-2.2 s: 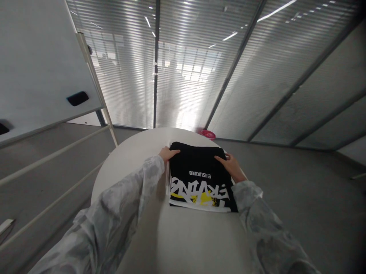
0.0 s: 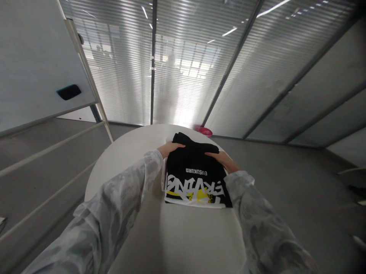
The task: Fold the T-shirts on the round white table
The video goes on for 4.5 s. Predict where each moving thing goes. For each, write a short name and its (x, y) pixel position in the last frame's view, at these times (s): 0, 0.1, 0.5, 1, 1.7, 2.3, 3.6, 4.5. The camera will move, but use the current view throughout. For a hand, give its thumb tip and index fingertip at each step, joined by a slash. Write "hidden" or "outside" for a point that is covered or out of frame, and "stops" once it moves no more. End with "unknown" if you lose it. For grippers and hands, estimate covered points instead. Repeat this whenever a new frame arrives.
black T-shirt with white and yellow print: (196, 174) (195, 173) (200, 165) (195, 159) (194, 162) (194, 161) (199, 147) (198, 148)
folded white garment: hidden hidden hidden (194, 192) (194, 192) (193, 191) (196, 168) (198, 172)
left hand: (188, 146)/(185, 145) (189, 145)/(186, 143) (196, 139)/(194, 134) (186, 137)/(181, 137) (189, 150)/(188, 142) (171, 164)/(168, 153) (179, 173)/(176, 157) (160, 202)/(164, 175)
right hand: (206, 154)/(208, 150) (206, 153)/(209, 151) (220, 149)/(221, 143) (209, 145)/(212, 143) (202, 153)/(203, 144) (211, 164)/(207, 158) (207, 172)/(206, 158) (176, 197)/(178, 175)

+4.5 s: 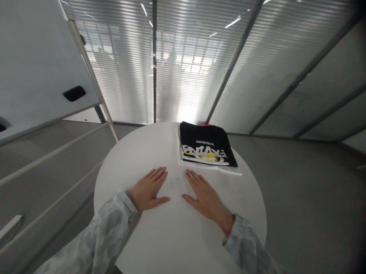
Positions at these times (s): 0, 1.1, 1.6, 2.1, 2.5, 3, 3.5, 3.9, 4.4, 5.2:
black T-shirt with white and yellow print: (204, 145) (204, 145) (204, 145) (204, 145) (204, 145) (204, 145) (205, 144) (202, 144) (180, 173) (169, 178)
left hand: (169, 201)/(171, 173) (171, 198)/(174, 174) (172, 198)/(174, 174) (172, 198)/(174, 174) (171, 198)/(174, 174) (170, 195)/(173, 174) (161, 163)/(160, 161) (163, 162)/(162, 157) (168, 171)/(170, 172) (163, 167)/(160, 163)
right hand: (184, 196)/(185, 173) (185, 195)/(185, 174) (185, 195)/(185, 174) (185, 196)/(185, 174) (185, 195)/(185, 174) (187, 191)/(186, 174) (209, 153)/(211, 150) (207, 153)/(204, 152) (183, 167)/(181, 160) (188, 168)/(184, 167)

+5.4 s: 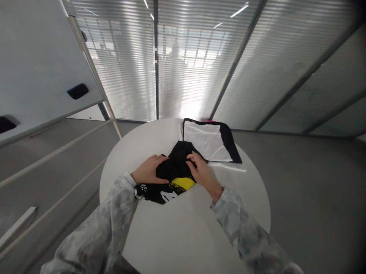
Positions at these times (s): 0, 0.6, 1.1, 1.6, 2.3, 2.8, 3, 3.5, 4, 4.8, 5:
black T-shirt with white and yellow print: (173, 174) (146, 142) (144, 147) (143, 151) (152, 167) (152, 165) (157, 170) (158, 175) (144, 137) stops
white T-shirt: (206, 142) (206, 142) (206, 142) (206, 142) (206, 142) (206, 142) (206, 142) (206, 142) (206, 142) (203, 140) (199, 144)
left hand: (168, 183)/(171, 161) (141, 145)/(137, 142) (146, 148)/(147, 156) (146, 154)/(148, 153) (162, 162)/(162, 155) (142, 147)/(139, 147) (122, 147)/(120, 146) (166, 177)/(168, 159) (130, 125)/(129, 117) (170, 156)/(172, 148) (170, 156)/(171, 149)
right hand: (188, 161)/(186, 160) (184, 163)/(182, 154) (183, 164)/(179, 159) (181, 165)/(178, 160) (175, 166)/(174, 166) (187, 158)/(186, 159) (207, 154)/(205, 153) (179, 168)/(176, 167) (195, 157)/(195, 150) (205, 151)/(206, 154) (197, 158)/(194, 159)

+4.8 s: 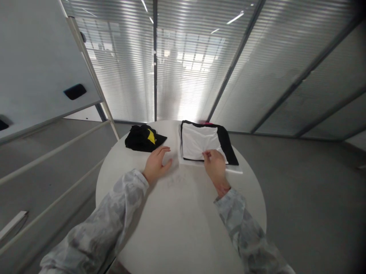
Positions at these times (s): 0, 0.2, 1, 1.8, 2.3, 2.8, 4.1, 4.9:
white T-shirt: (201, 142) (197, 147) (180, 170) (170, 166) (165, 165) (177, 168) (156, 140) (141, 136)
left hand: (169, 158)/(170, 150) (169, 158)/(170, 151) (172, 162)/(170, 164) (157, 149)/(159, 150) (139, 142)/(146, 142) (173, 173)/(173, 168) (146, 129)/(146, 127) (163, 150)/(164, 143)
right hand: (204, 154)/(204, 156) (195, 161)/(192, 161) (197, 158)/(196, 159) (191, 161)/(191, 153) (188, 163)/(187, 166) (209, 159)/(208, 158) (194, 160)/(195, 151) (205, 156)/(208, 151)

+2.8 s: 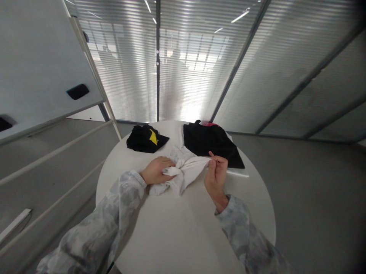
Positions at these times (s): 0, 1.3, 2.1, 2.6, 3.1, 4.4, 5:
white T-shirt: (179, 170) (158, 141) (142, 137) stops
plain black T-shirt: (212, 142) (212, 142) (212, 142) (209, 142) (198, 153) (188, 167) (187, 167)
left hand: (175, 176)/(175, 170) (147, 130)/(147, 127) (164, 151)/(166, 144) (175, 158)/(175, 151) (178, 166)/(177, 165) (170, 168)/(165, 168) (176, 173)/(168, 175)
right hand: (213, 162)/(212, 160) (197, 162)/(198, 153) (209, 157)/(212, 153) (211, 156)/(208, 155) (188, 169)/(184, 169) (199, 162)/(200, 153) (199, 166)/(195, 168)

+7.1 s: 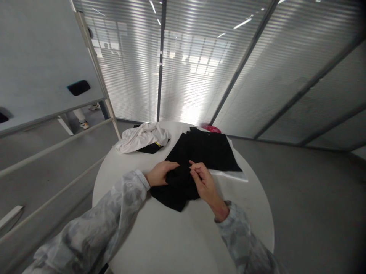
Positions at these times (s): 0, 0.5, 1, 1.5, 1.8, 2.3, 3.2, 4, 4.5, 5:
plain black T-shirt: (179, 174) (164, 127) (145, 134) stops
black garment with small label: (213, 150) (213, 150) (213, 150) (212, 146) (202, 161) (198, 168) (197, 178) (192, 181) (189, 176) (184, 182)
left hand: (177, 181)/(183, 171) (149, 121)/(146, 118) (136, 133)/(126, 122) (145, 138)/(140, 131) (173, 157)/(173, 147) (179, 167)/(176, 168) (180, 191)/(186, 176) (184, 187)/(183, 173) (162, 154)/(162, 158) (173, 191)/(184, 171)
right hand: (192, 170)/(191, 171) (202, 172)/(202, 162) (211, 160)/(216, 155) (216, 159)/(215, 157) (198, 172)/(195, 171) (207, 166)/(209, 164) (201, 166)/(199, 170) (212, 157)/(212, 160) (221, 156)/(222, 157) (190, 180)/(192, 172)

